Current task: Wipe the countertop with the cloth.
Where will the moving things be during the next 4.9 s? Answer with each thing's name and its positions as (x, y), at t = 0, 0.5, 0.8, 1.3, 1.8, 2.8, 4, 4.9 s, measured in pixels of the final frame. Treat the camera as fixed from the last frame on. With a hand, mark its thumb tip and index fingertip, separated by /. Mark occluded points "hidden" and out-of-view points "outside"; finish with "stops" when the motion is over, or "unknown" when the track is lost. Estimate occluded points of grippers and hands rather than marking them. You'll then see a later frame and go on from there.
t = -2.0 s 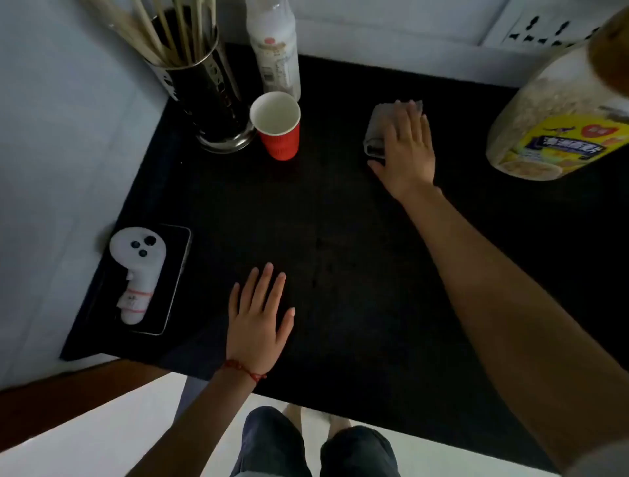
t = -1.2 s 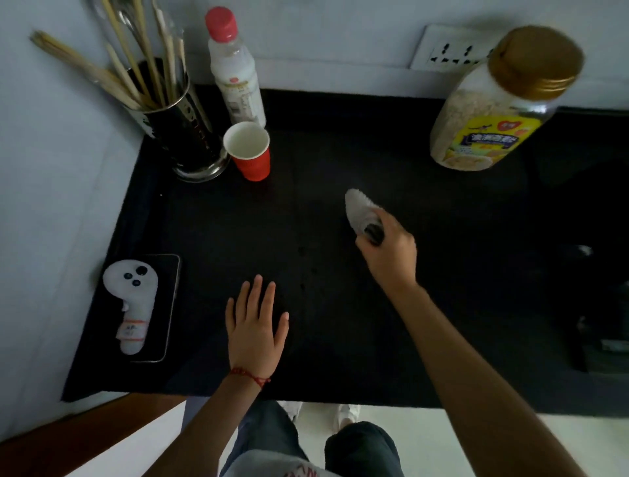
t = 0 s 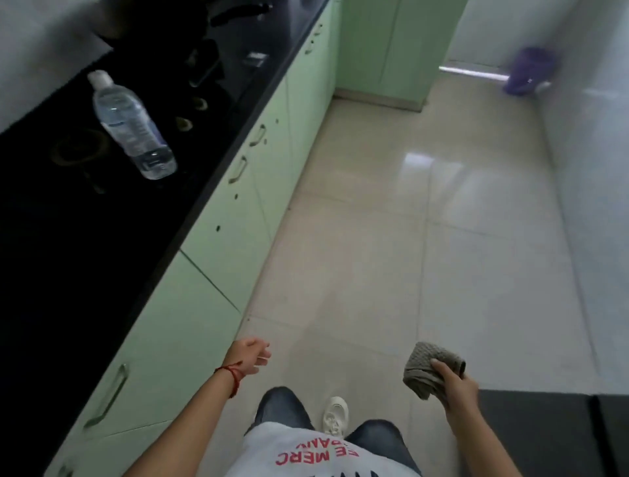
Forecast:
grey cloth: (430, 369) (454, 276) (467, 225) (491, 159) (463, 86) (446, 20) outside outside
left hand: (265, 344)/(270, 350) (297, 279)/(300, 282) (343, 194)/(345, 194) (385, 127)/(389, 126) (372, 90)/(375, 87) (382, 37)/(384, 35) outside (299, 5)/(287, 11)
right hand: (428, 361)/(433, 361) (452, 268)/(456, 274) (464, 220)/(468, 224) (489, 155)/(491, 158) (461, 84)/(462, 85) (444, 20)/(445, 21) outside outside

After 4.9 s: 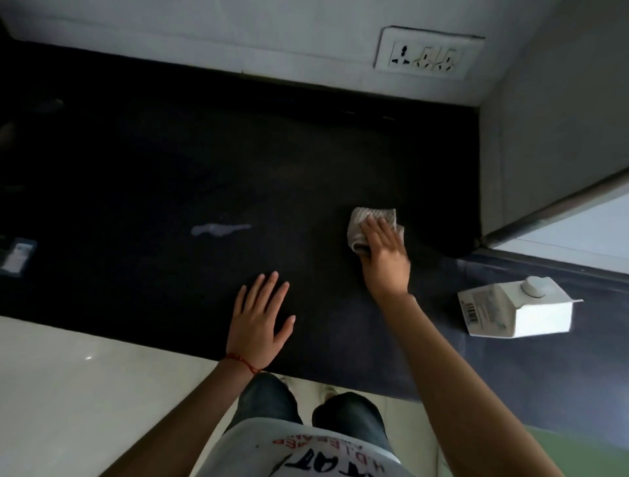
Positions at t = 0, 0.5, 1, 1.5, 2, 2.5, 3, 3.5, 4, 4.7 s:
grey cloth: (371, 228) (360, 251) (251, 233) (232, 220) (205, 195) (169, 216) (163, 253) (229, 214) (295, 283) outside
left hand: (291, 316)/(284, 286) (290, 316)/(284, 285) (216, 301)/(204, 278) (171, 292)/(156, 275) (172, 293)/(157, 275) (128, 292)/(115, 274) (130, 294)/(115, 275) (129, 292)/(119, 277) (187, 294)/(187, 278) (463, 462)/(448, 437)
right hand: (363, 253)/(364, 224) (356, 278)/(352, 249) (266, 254)/(249, 228) (244, 235)/(228, 219) (211, 211)/(198, 189) (178, 237)/(159, 218) (185, 264)/(162, 253) (238, 239)/(225, 218) (304, 311)/(294, 281) outside

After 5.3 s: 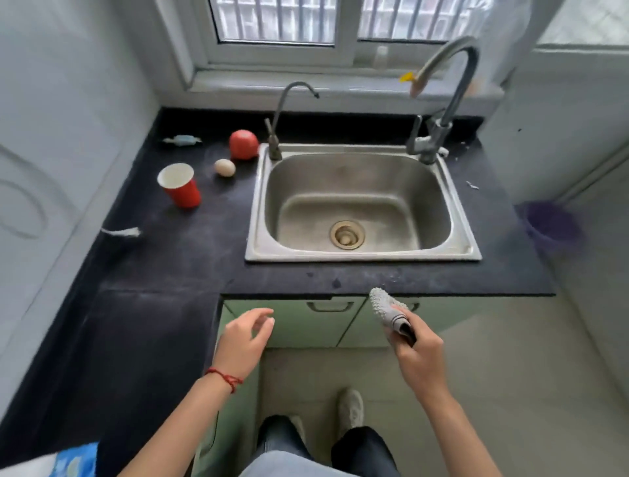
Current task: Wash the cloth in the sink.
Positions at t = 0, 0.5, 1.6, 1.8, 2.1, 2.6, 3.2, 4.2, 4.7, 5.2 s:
grey cloth: (391, 313) (434, 207) (420, 187) (421, 190) (419, 185) (405, 170) (379, 173) (370, 174) (370, 188) (369, 191)
left hand: (272, 316)/(272, 311) (353, 189)/(352, 187) (418, 129)/(416, 125) (414, 131)/(410, 132) (412, 132)/(407, 133) (382, 141)/(381, 145) (373, 171)/(371, 169) (361, 167)/(373, 190) unknown
right hand: (388, 331)/(389, 308) (427, 218)/(432, 202) (415, 196)/(420, 182) (416, 199)/(420, 184) (414, 194)/(419, 180) (402, 174)/(404, 163) (381, 176)/(386, 167) (374, 158)/(367, 163) (372, 162)/(368, 185) (387, 162)/(391, 177)

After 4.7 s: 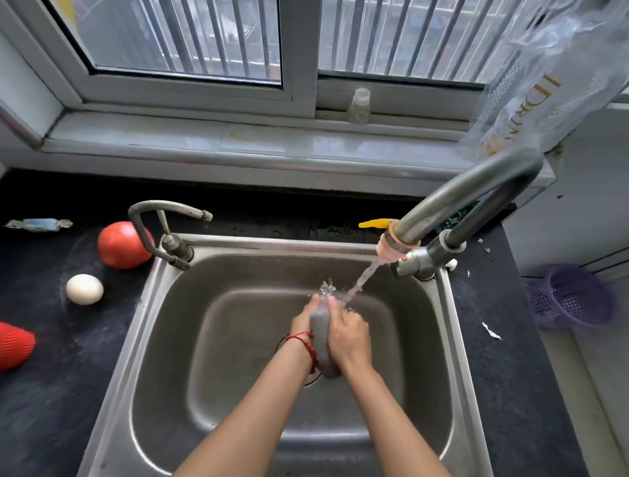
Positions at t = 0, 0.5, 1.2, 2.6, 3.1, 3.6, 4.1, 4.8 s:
grey cloth: (323, 334) (328, 321) (337, 325) (335, 317) (331, 326) (335, 318) (335, 310) (335, 311)
right hand: (329, 293)/(325, 316) (358, 283)/(365, 296) (332, 316)/(326, 309) (334, 299)/(324, 303) (344, 277)/(344, 302) (356, 276)/(347, 303) (358, 299)/(353, 293) (360, 286)/(357, 281)

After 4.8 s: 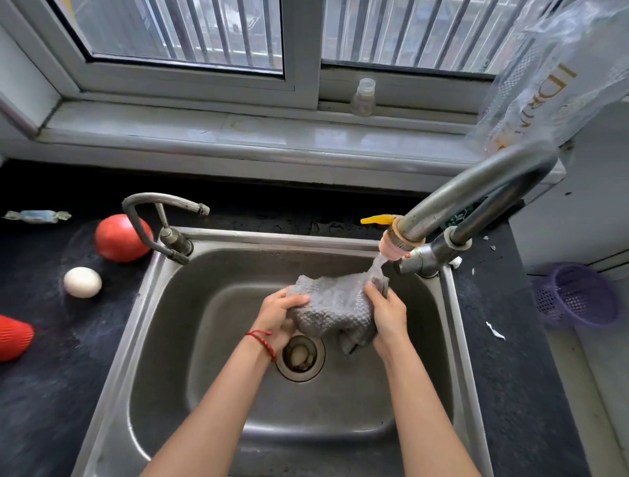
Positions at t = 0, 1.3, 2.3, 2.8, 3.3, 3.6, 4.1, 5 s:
grey cloth: (335, 308) (335, 318) (335, 324) (344, 335) (346, 325) (342, 321) (336, 321) (337, 327)
left hand: (311, 298)/(314, 290) (306, 299)/(325, 311) (339, 305)/(341, 314) (342, 317)/(341, 326) (354, 296)/(362, 310) (340, 279)/(343, 301) (331, 280)/(341, 296) (307, 292)/(300, 306)
right hand: (361, 283)/(358, 278) (361, 280)/(353, 288) (361, 279)/(349, 308) (355, 275)/(352, 296) (370, 280)/(369, 296) (390, 242)/(406, 241) (416, 234)/(420, 232) (361, 317)/(371, 319)

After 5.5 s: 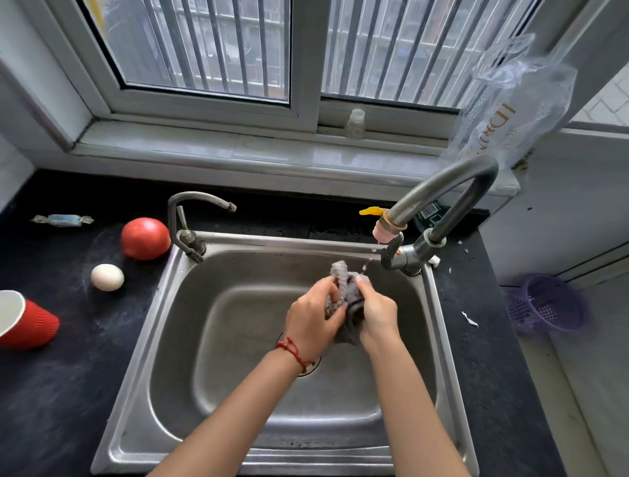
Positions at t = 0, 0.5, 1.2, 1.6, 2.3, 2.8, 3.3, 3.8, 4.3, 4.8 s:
grey cloth: (346, 300) (342, 315) (348, 330) (347, 330) (343, 324) (319, 352) (334, 330) (342, 343) (312, 354) (326, 337)
left hand: (347, 302)/(345, 291) (360, 295)/(336, 257) (373, 350)/(364, 340) (374, 334)/(368, 342) (337, 343)/(329, 333) (342, 326)/(354, 360) (327, 332)/(319, 324) (328, 358)/(337, 333) (340, 322)/(343, 353) (327, 351)/(321, 351)
right hand: (354, 277)/(346, 285) (339, 275)/(330, 277) (360, 268)/(360, 282) (343, 275)/(348, 277) (327, 294)/(334, 303) (351, 306)/(352, 300) (348, 333)/(347, 320) (348, 370)/(344, 360) (334, 327)/(336, 307) (350, 339)/(348, 336)

